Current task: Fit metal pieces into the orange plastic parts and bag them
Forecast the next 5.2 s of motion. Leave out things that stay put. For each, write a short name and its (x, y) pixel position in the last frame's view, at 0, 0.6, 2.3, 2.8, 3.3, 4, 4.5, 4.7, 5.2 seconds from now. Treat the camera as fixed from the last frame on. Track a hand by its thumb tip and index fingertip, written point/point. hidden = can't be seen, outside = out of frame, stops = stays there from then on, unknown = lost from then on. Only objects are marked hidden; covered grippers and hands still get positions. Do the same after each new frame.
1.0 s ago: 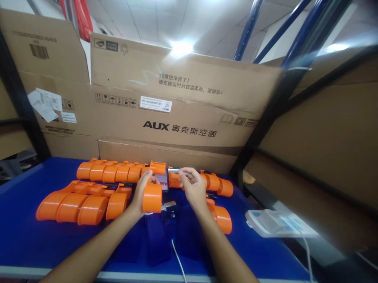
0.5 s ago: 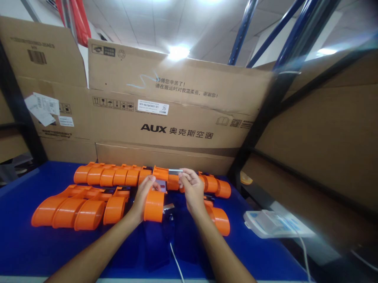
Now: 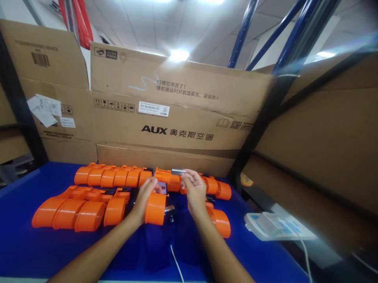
orange plastic tape dispenser: (156, 205) (158, 205) (143, 194) (144, 195) (146, 196) (158, 208) (162, 210) (162, 211) (159, 211)
silver metal blade: (178, 171) (176, 172) (146, 162) (148, 163) (151, 164) hidden hidden hidden hidden
dark metal clip: hidden hidden hidden hidden (160, 192) (167, 175) (163, 177) stops
left hand: (157, 178)/(160, 189) (158, 179)/(160, 190) (139, 170)/(140, 173) unknown
right hand: (182, 174)/(184, 171) (181, 174)/(184, 171) (158, 203)/(154, 198) (155, 205)/(150, 197) (161, 198)/(159, 194) (174, 180)/(174, 174) (172, 180)/(170, 174) (169, 181)/(168, 174) (181, 194)/(180, 196)

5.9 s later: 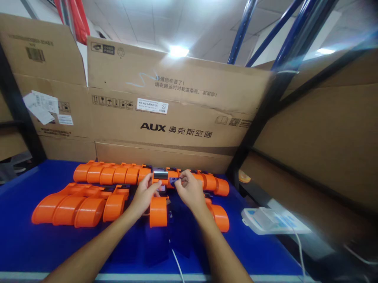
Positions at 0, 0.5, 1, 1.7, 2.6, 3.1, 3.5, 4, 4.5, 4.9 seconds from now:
dark blue plastic piece: (175, 181) (175, 181) (173, 177) (169, 180) (168, 177) (163, 180) (157, 175) (156, 174) (158, 176) (159, 178)
left hand: (163, 180)/(160, 177) (163, 180)/(161, 178) (163, 180)/(162, 178) (162, 179)/(159, 176) (163, 179)/(160, 170) (168, 183)/(168, 177) (159, 175)/(165, 178) (158, 174)/(163, 181) (160, 176)/(166, 179) (160, 177)/(170, 181)
right hand: (179, 179)/(179, 179) (176, 176)/(179, 176) (174, 174)/(177, 174) (169, 181)/(170, 181) (177, 174)/(174, 171) (169, 177)/(172, 176) (175, 174)/(171, 178) (184, 210)/(179, 204) (179, 188)/(177, 187) (180, 173)/(176, 171)

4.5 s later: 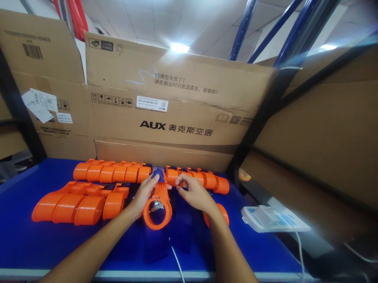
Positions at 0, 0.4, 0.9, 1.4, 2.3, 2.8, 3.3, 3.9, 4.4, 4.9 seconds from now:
orange plastic tape dispenser: (158, 207) (158, 210) (162, 200) (170, 193) (160, 179) (159, 179) (159, 203) (164, 197) (253, 209) (249, 226)
dark blue plastic piece: hidden (176, 181) (170, 177) (171, 178) (168, 183) (167, 183) (162, 182) hidden hidden hidden
left hand: (160, 175)/(167, 178) (160, 175)/(170, 180) (157, 174)/(158, 169) (161, 178)/(157, 168) (160, 179)/(154, 168) (158, 177)/(154, 167) (154, 171)/(155, 169) (149, 168)/(154, 171) (139, 178)/(144, 165) (129, 180)/(140, 166)
right hand: (179, 187)/(177, 185) (180, 172)/(176, 169) (171, 179)/(172, 171) (171, 181)/(168, 171) (164, 192)/(168, 170) (163, 191)/(168, 168) (171, 180)/(164, 179) (169, 208)/(162, 183) (252, 223)/(251, 193) (249, 239)/(243, 209)

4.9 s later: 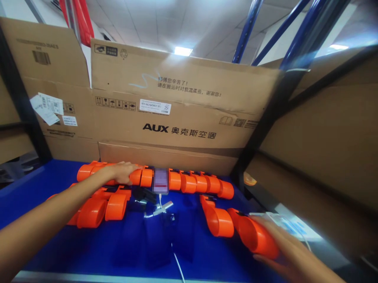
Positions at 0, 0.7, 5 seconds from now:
orange plastic tape dispenser: (254, 234) (246, 230) (246, 230)
orange plastic tape dispenser: (135, 176) (147, 176) (154, 213)
left hand: (131, 183)/(142, 168) (140, 188)/(161, 168) (156, 179)/(160, 183)
right hand: (255, 248)/(248, 215) (244, 225)/(232, 201) (182, 176)/(176, 180)

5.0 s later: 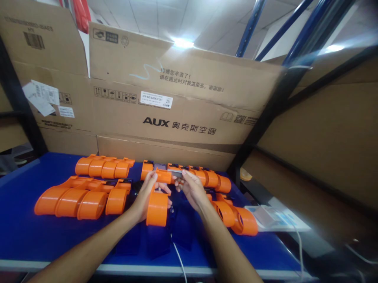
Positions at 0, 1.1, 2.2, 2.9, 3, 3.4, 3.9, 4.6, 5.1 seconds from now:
orange plastic tape dispenser: (157, 204) (146, 194) (156, 203) (161, 210) (157, 207) (152, 202) (156, 204) (157, 207) (158, 209)
silver metal blade: (177, 174) (148, 162) (160, 167) hidden hidden hidden hidden hidden hidden
dark metal clip: hidden hidden (174, 173) (163, 175) (161, 172) (156, 170) (158, 172) (161, 174) (162, 176)
dark blue plastic piece: hidden hidden hidden hidden hidden hidden (171, 203) (176, 178) (175, 179)
left hand: (158, 172)/(161, 176) (141, 166)/(152, 178) (154, 171)/(156, 175) (165, 184)/(161, 177) (163, 182)/(158, 176) (157, 176)/(154, 176) (161, 181)/(156, 177) (163, 179)/(160, 175) (165, 180)/(162, 177)
right hand: (183, 170)/(177, 174) (158, 198)/(153, 197) (181, 174)/(180, 169) (171, 180)/(169, 172) (176, 176)/(174, 170) (168, 215)/(167, 203) (168, 212)/(165, 203) (173, 179)/(171, 177) (176, 176)/(168, 177)

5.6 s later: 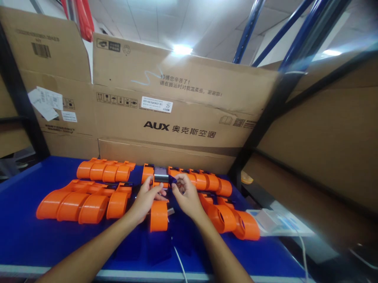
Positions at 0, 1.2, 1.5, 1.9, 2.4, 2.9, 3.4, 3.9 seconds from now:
dark blue plastic piece: (173, 180) (174, 183) (173, 186) (169, 184) (167, 184) (162, 180) stops
left hand: (164, 182)/(161, 181) (166, 185)/(164, 182) (167, 187)/(167, 184) (172, 190)/(173, 183) (170, 187)/(171, 182) (164, 181)/(166, 181) (162, 179)/(164, 179) (161, 177)/(171, 182)
right hand: (173, 183)/(173, 180) (178, 180)/(175, 177) (177, 180)/(170, 174) (175, 179)/(174, 178) (171, 183)/(176, 183) (177, 187)/(179, 194) (173, 189)/(178, 200) (194, 172)/(192, 183)

